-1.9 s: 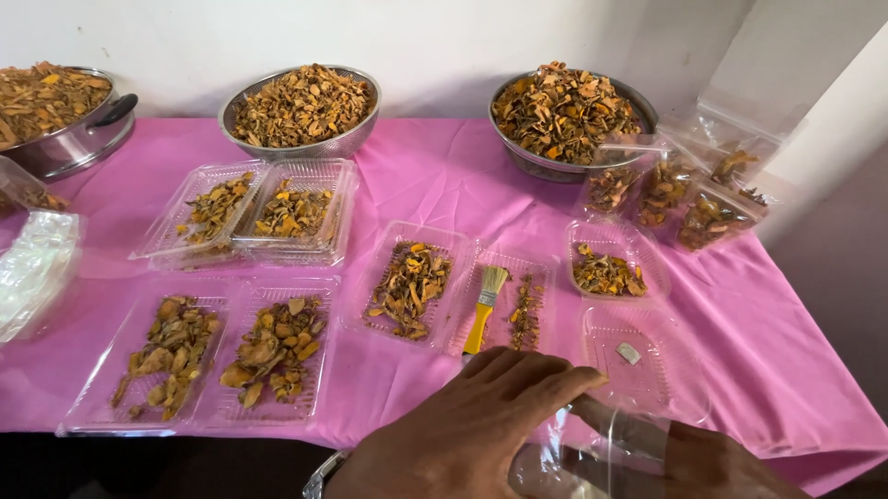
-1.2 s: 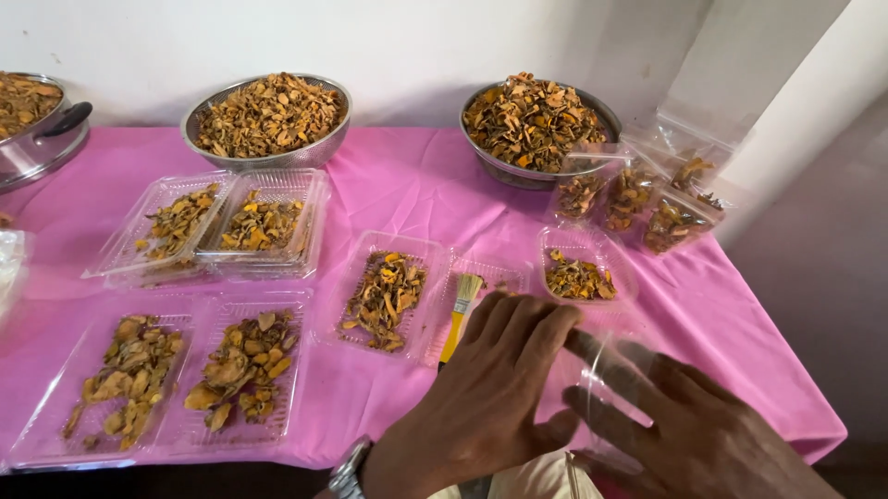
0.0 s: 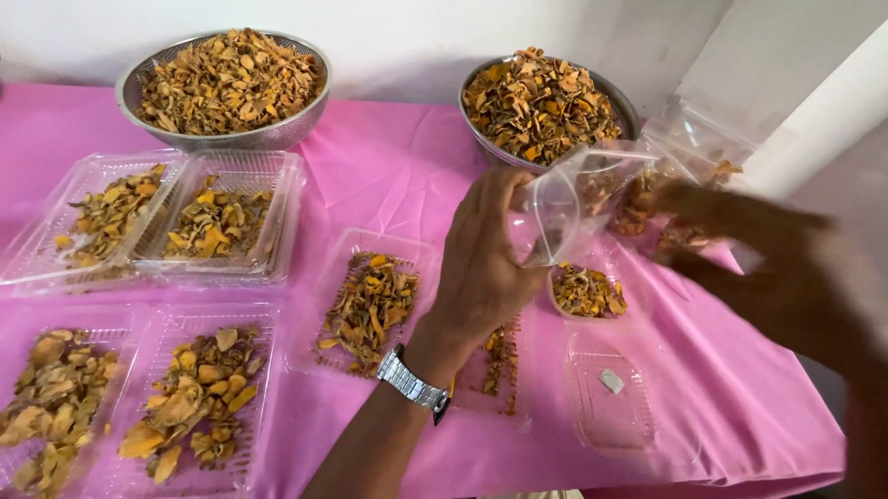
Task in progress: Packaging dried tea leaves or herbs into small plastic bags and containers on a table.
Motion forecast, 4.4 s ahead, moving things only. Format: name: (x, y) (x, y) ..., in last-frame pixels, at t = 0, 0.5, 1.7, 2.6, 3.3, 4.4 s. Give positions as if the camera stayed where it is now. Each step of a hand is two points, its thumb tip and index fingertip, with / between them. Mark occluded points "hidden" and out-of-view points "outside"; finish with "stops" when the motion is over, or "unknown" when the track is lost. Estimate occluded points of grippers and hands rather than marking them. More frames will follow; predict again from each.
small clear zip bag: (552, 222) (550, 228) (564, 258) (577, 257) (574, 247) (583, 251)
small clear clamshell container: (599, 340) (602, 340) (586, 377) stops
portion of dried yellow-brown herb pieces: (587, 292) (587, 292) (587, 329) stops
left hand: (559, 234)/(535, 188) (562, 250)/(539, 203) (572, 291)/(555, 252) (593, 292)/(575, 255) (585, 282)/(571, 236) (588, 298)/(578, 240)
right hand: (658, 268)/(649, 209) (583, 311)/(548, 276) (597, 315)/(579, 303) (594, 312)/(579, 297) (645, 285)/(630, 261) (633, 223)/(617, 209)

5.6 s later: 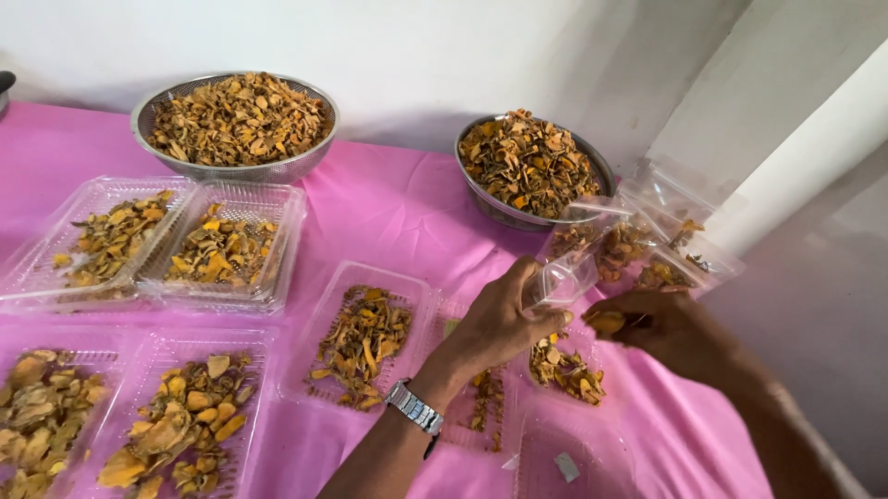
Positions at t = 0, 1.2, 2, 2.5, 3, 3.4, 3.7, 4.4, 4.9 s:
small clear zip bag: (559, 284) (564, 300) (551, 276) (551, 276) (557, 279) (564, 289) (563, 288) (543, 262) (549, 270)
left hand: (566, 319)/(551, 283) (569, 336)/(550, 309) (562, 310)/(537, 290) (564, 309)/(540, 290) (563, 314)/(540, 292) (567, 324)/(544, 307) (565, 323)/(541, 306) (547, 298)/(532, 277) (555, 308)/(542, 277)
right hand: (608, 336)/(589, 308) (589, 287)/(589, 278) (554, 383)/(552, 330) (551, 358)/(547, 336) (611, 294)/(602, 274) (589, 260)/(592, 241) (588, 276)/(586, 256) (574, 367)/(566, 322) (553, 364)/(546, 343)

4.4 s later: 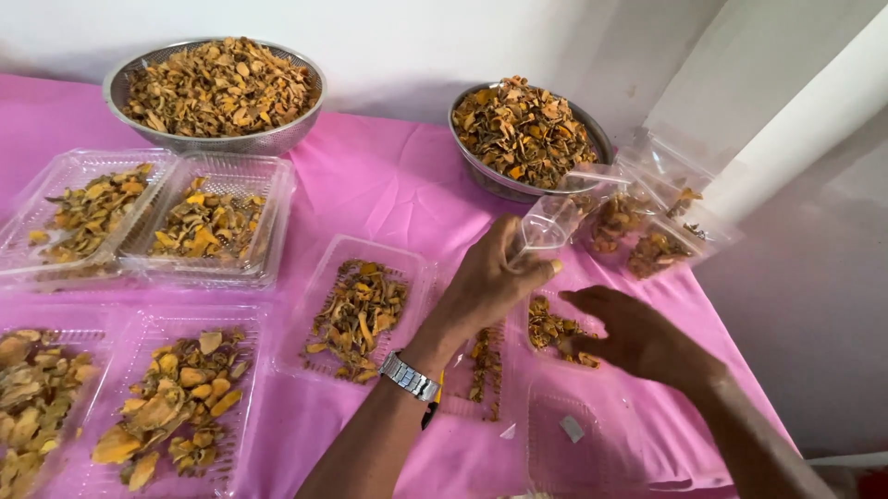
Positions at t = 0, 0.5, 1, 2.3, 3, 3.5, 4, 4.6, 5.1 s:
small clear zip bag: (542, 233) (549, 242) (552, 246) (559, 250) (554, 247) (555, 249) (567, 262) (566, 261) (554, 240)
portion of dried yellow-brown herb pieces: (558, 333) (553, 331) (560, 335) (560, 335) (559, 344) (558, 341) (611, 222) (557, 343) (557, 343)
left hand: (546, 270)/(531, 249) (554, 280)/(541, 249) (556, 284)/(532, 265) (564, 287)/(543, 265) (562, 284)/(546, 251) (563, 284)/(547, 253) (569, 297)/(541, 280) (566, 295)/(544, 280) (560, 282)/(549, 246)
right hand: (572, 340)/(564, 295) (550, 336)/(544, 316) (592, 282)/(590, 261) (617, 299)/(597, 259) (571, 351)/(564, 339) (590, 306)/(585, 281) (612, 227)/(612, 198) (602, 241)/(594, 222) (556, 361)/(547, 312)

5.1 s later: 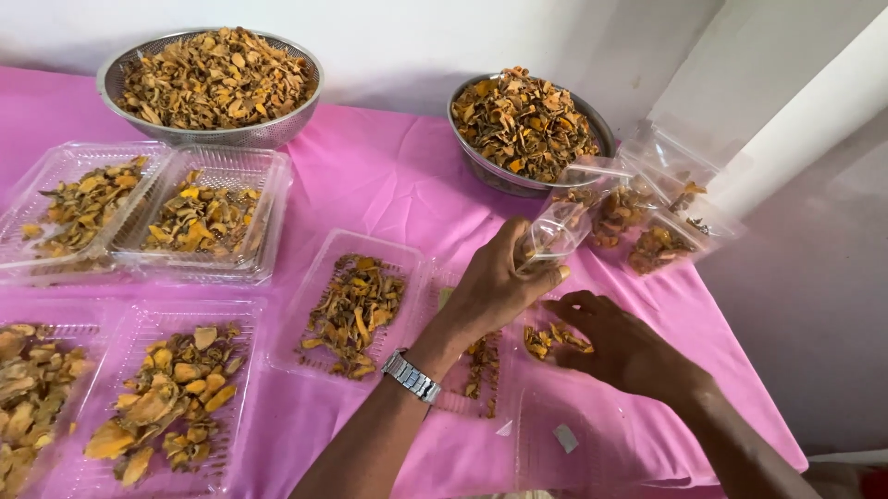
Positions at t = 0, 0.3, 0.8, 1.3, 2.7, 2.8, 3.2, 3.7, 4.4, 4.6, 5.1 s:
small clear zip bag: (552, 236) (551, 237) (554, 237) (566, 257) (555, 241) (555, 240) (553, 238) (561, 244) (552, 233) (546, 232) (544, 231)
portion of dried yellow-brown herb pieces: (555, 340) (547, 338) (558, 339) (627, 222) (549, 348) (551, 345) (552, 340) (622, 221) (547, 344) (547, 344) (541, 336)
left hand: (559, 278)/(548, 241) (559, 282)/(542, 235) (556, 280)/(538, 236) (568, 293)/(549, 274) (567, 278)/(556, 240) (569, 280)/(556, 240) (566, 281)/(550, 240) (565, 282)/(541, 264) (563, 272)/(547, 248) (559, 274)/(546, 235) (563, 277)/(542, 225)
right hand: (556, 358)/(547, 308) (542, 351)/(533, 322) (560, 332)/(550, 314) (636, 239)/(626, 213) (568, 355)/(552, 337) (566, 354)/(557, 340) (564, 345)/(561, 330) (634, 237)/(632, 214) (596, 285)/(588, 255) (561, 360)/(543, 306) (541, 347)/(533, 333)

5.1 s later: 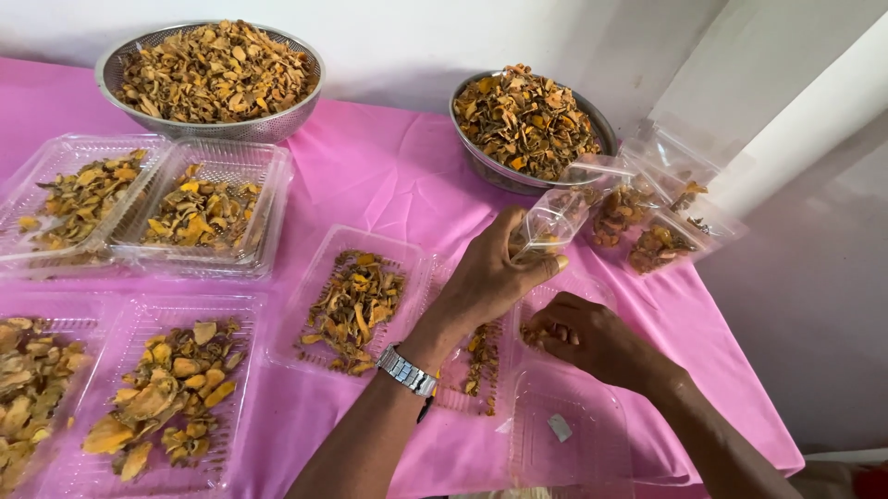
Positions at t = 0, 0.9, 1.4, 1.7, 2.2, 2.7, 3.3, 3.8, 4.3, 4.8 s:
portion of dried yellow-brown herb pieces: (544, 334) (598, 202) (541, 253) (540, 252) (536, 251) (540, 253) (547, 259) (547, 260) (536, 253) (539, 251)
left hand: (567, 275)/(546, 223) (562, 272)/(546, 252) (560, 273)/(544, 255) (564, 273)/(554, 241) (563, 273)/(551, 241) (566, 278)/(549, 236) (567, 278)/(551, 258) (568, 280)/(545, 264) (570, 275)/(550, 247) (575, 280)/(551, 241)
right hand: (542, 345)/(534, 331) (608, 211)/(602, 187) (617, 226)/(617, 209) (587, 356)/(582, 325) (571, 351)/(574, 348) (580, 343)/(586, 334) (617, 207)/(617, 191) (608, 207)/(601, 192) (542, 349)/(547, 319) (534, 346)/(530, 331)

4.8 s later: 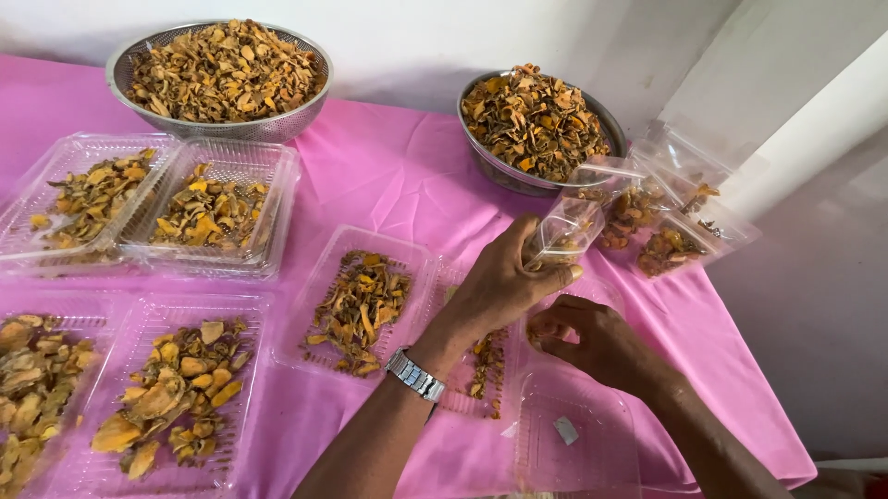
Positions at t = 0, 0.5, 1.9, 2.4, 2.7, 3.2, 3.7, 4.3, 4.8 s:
left hand: (585, 282)/(560, 242) (584, 283)/(561, 241) (574, 283)/(545, 268) (578, 278)/(566, 244) (582, 284)/(557, 231) (582, 286)/(557, 230) (581, 288)/(557, 232) (577, 285)/(561, 239) (587, 287)/(561, 270)
right hand: (541, 348)/(537, 332) (542, 344)/(540, 336) (612, 213)/(610, 202) (584, 355)/(582, 340) (579, 354)/(585, 347) (552, 330)/(548, 325) (540, 339)/(537, 330) (544, 338)/(545, 329) (633, 218)/(630, 206)

